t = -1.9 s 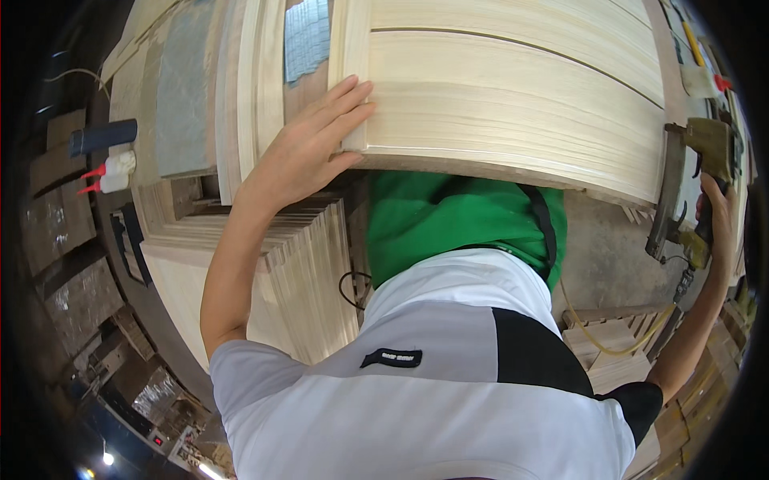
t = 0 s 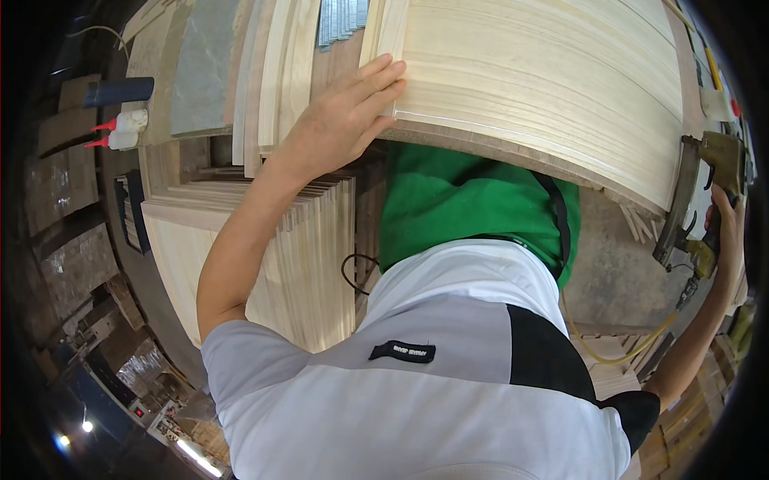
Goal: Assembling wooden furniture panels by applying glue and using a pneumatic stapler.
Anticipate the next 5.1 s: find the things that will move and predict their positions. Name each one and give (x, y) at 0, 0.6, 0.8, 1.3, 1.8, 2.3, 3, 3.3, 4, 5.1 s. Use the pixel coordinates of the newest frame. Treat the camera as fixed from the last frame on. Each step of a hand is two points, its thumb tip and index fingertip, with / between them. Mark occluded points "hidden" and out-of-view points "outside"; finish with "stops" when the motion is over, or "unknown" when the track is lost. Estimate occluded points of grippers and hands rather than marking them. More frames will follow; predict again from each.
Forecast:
olive-green pneumatic stapler: (716, 178) (717, 180) (717, 180) (727, 169) (498, 82) (453, 77) (644, 97) (641, 45) outside outside
thin pale wooden strip: (392, 42) (393, 43) (392, 44) (397, 33) (404, 14) outside stops
left hand: (383, 116)/(400, 84) (368, 109)/(402, 83) (367, 110)/(402, 83) (370, 107)/(401, 81) (379, 104)/(399, 79) (395, 104)/(400, 80) (377, 69)/(391, 35) (423, 16)/outside (423, 8)/outside outside
right hand: (715, 187)/(714, 201) (716, 190)/(716, 206) (715, 191)/(715, 207) (729, 190)/(729, 194) (504, 136)/(526, 113) (453, 137)/(482, 107) (642, 143)/(644, 137) (644, 75)/(647, 79) unknown

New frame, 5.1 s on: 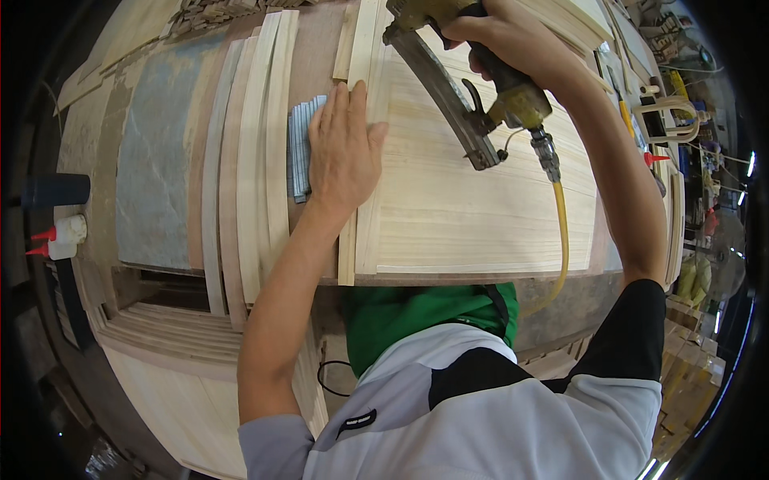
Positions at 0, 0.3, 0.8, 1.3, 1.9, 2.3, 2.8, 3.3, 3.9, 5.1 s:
olive-green pneumatic stapler: (463, 50) (457, 69) (459, 116) (457, 163) (452, 209) (626, 222) (634, 237) (637, 239) (626, 195) (600, 142)
left hand: (380, 128)/(359, 85) (356, 119)/(347, 81) (341, 117)/(343, 82) (336, 107)/(341, 81) (361, 108)/(352, 86) (325, 100)/(335, 91) (229, 149)/(225, 137) (305, 204)/(295, 187) (581, 271)/(560, 228) (484, 290)/(461, 246)
right hand: (457, 28)/(464, 39) (449, 48)/(455, 58) (453, 102)/(460, 103) (456, 174)/(462, 162) (470, 247)/(476, 215) (623, 238)/(625, 235) (638, 240)/(636, 248) (634, 247)/(632, 253) (634, 220)/(618, 204) (603, 164)/(587, 146)

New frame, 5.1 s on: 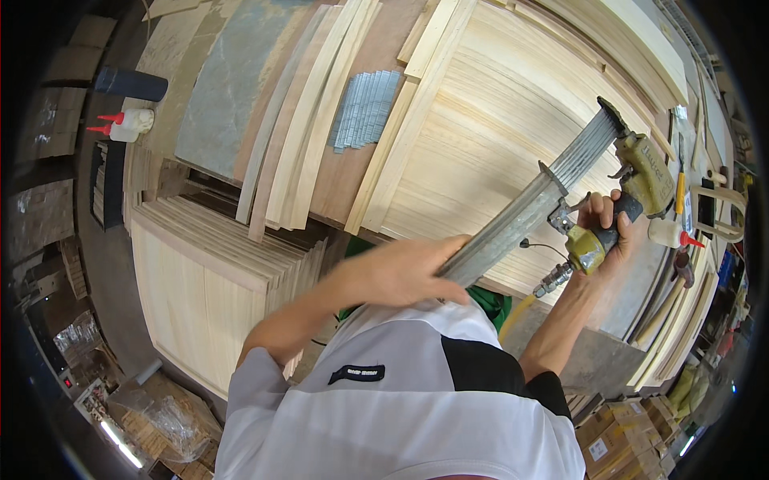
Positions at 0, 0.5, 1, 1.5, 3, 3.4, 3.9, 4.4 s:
olive-green pneumatic stapler: (625, 192) (613, 190) (606, 179) (604, 186) (589, 173) (591, 173) (592, 178) (614, 174)
strip of silver staples: hidden hidden (361, 114) (364, 102) (512, 121) (507, 124) (505, 136) (557, 139)
left hand: (463, 286)/(462, 241) (363, 87)/(364, 75) (363, 74)/(358, 77) (369, 84)/(363, 68) (542, 98)/(531, 77) (532, 97)/(525, 75) (532, 108)/(527, 83) (493, 151)/(486, 131)
right hand: (624, 216)/(616, 194) (607, 219)/(599, 197) (600, 210)/(592, 189) (595, 215)/(588, 194) (571, 202)/(565, 183) (570, 199)/(565, 180) (568, 208)/(562, 187) (595, 202)/(588, 184)

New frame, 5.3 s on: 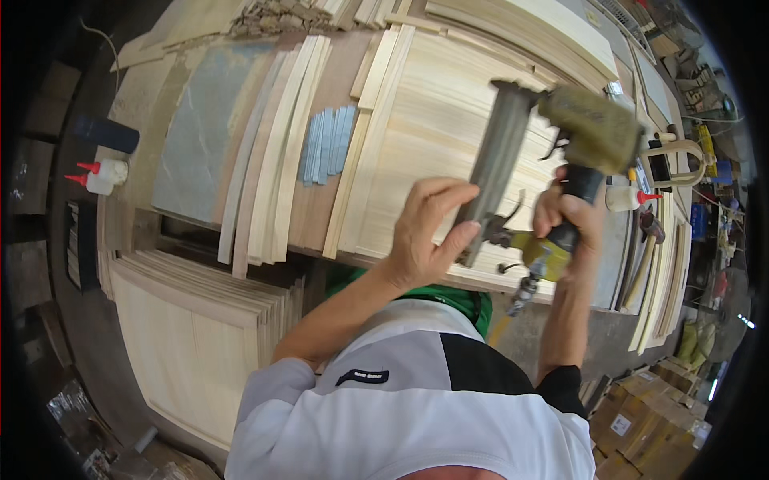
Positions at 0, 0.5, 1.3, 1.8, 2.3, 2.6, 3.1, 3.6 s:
olive-green pneumatic stapler: (577, 146) (538, 103) (440, 90) (435, 130) (418, 170) (413, 200) (559, 227) (625, 281)
left hand: (469, 224)/(466, 189) (358, 210)/(329, 165) (364, 212)/(333, 170) (365, 211)/(334, 169) (347, 202)/(331, 169) (322, 194)/(321, 170) (308, 198)/(313, 186) (298, 168)/(289, 147)
right hand: (570, 198)/(558, 172) (529, 122)/(538, 123) (433, 91)/(446, 95) (433, 144)/(449, 141) (423, 197)/(439, 185) (417, 236)/(427, 217) (553, 252)/(563, 248) (621, 287)/(622, 291)

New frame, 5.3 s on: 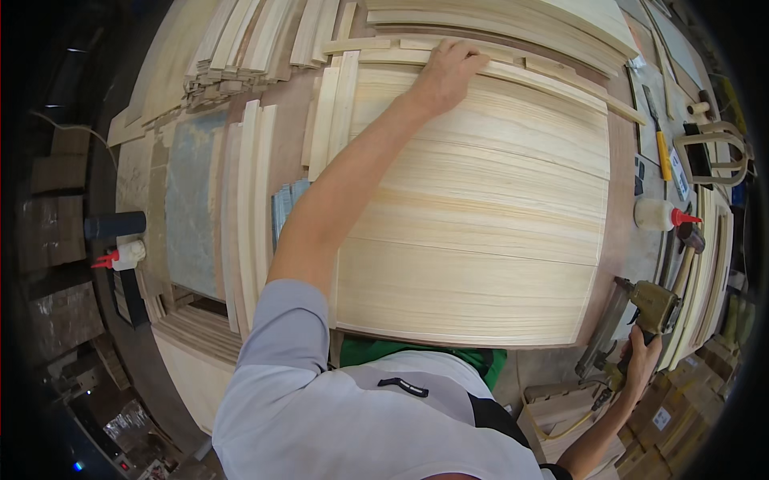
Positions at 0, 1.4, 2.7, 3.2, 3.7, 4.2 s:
olive-green pneumatic stapler: (645, 318) (645, 315) (638, 117) (529, 46) (418, 36) (535, 56)
thin pale wooden strip: (493, 70) (501, 72) (487, 70) (452, 64) (457, 71) (457, 71)
left hand: (465, 68)/(485, 60) (463, 65)/(469, 58) (387, 62)/(386, 47) (380, 64)/(361, 37) (383, 60)/(357, 27) (377, 63)/(353, 28)
right hand: (639, 326)/(639, 327) (639, 322)/(638, 326) (635, 123)/(637, 135) (527, 63)/(536, 66) (408, 41)/(423, 45) (531, 63)/(541, 70)

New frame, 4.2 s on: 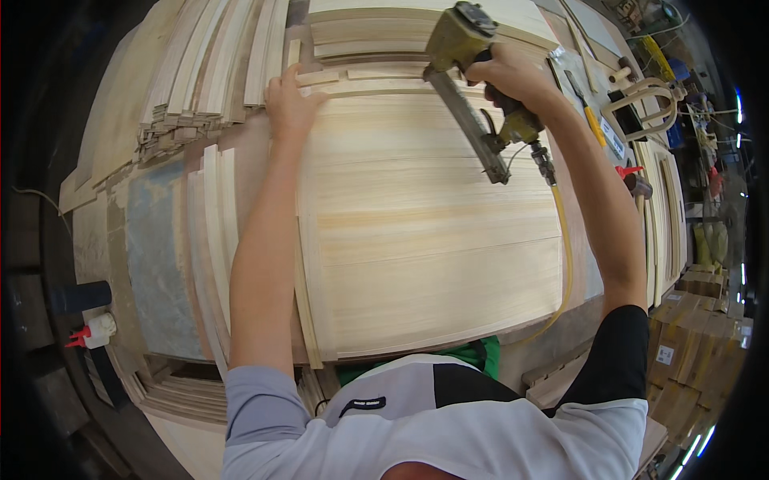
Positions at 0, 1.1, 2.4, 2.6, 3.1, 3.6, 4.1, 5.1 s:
olive-green pneumatic stapler: (471, 66) (500, 66) (645, 300) (643, 304) (633, 316) (620, 319) (608, 326) (592, 327)
thin pale wooden strip: (228, 222) (234, 266) (413, 318) (414, 321) (456, 326) (478, 321) (486, 324) (477, 312)
left hand: (323, 95)/(298, 64) (228, 246)/(207, 239) (479, 311)/(481, 303) (479, 315)/(480, 307) (478, 318)/(485, 303) (461, 318)/(470, 300) (459, 325)/(469, 306) (517, 305)/(527, 297)
right hand: (469, 73)/(477, 77) (500, 74)/(510, 82) (638, 313)/(636, 313) (634, 319)/(633, 315) (626, 328)/(626, 327) (614, 332)/(613, 331) (600, 337)/(602, 333) (589, 337)/(594, 336)

